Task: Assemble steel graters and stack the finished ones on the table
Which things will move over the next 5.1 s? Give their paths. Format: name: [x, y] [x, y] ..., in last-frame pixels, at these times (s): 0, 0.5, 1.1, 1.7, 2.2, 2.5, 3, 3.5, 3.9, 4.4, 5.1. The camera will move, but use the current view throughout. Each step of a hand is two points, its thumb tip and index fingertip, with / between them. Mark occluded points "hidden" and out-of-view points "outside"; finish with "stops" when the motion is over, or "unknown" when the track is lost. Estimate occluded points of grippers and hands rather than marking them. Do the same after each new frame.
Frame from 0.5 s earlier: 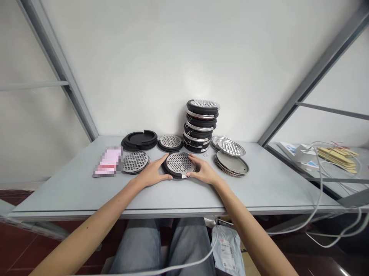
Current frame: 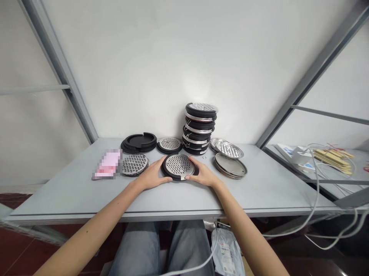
round steel grater with black base: [178, 166] [177, 167] [177, 162] [177, 161] [176, 160] [165, 154] [164, 137] [169, 140] stops
right hand: [186, 178]/[187, 156] [184, 178]/[186, 156] [190, 166]/[189, 155] [193, 163]/[190, 152] [194, 160]/[191, 153] [198, 156]/[193, 154] [192, 162]/[189, 161] [192, 163]/[188, 163] [191, 165]/[187, 165] stops

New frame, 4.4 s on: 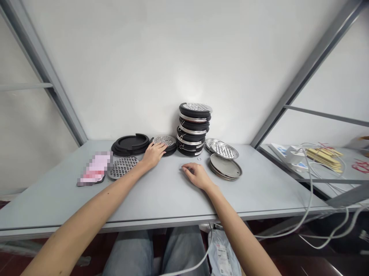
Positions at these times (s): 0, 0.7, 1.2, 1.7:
left hand: [164, 152]/[168, 147] [165, 152]/[169, 146] [166, 168]/[169, 163] [158, 171]/[161, 172]

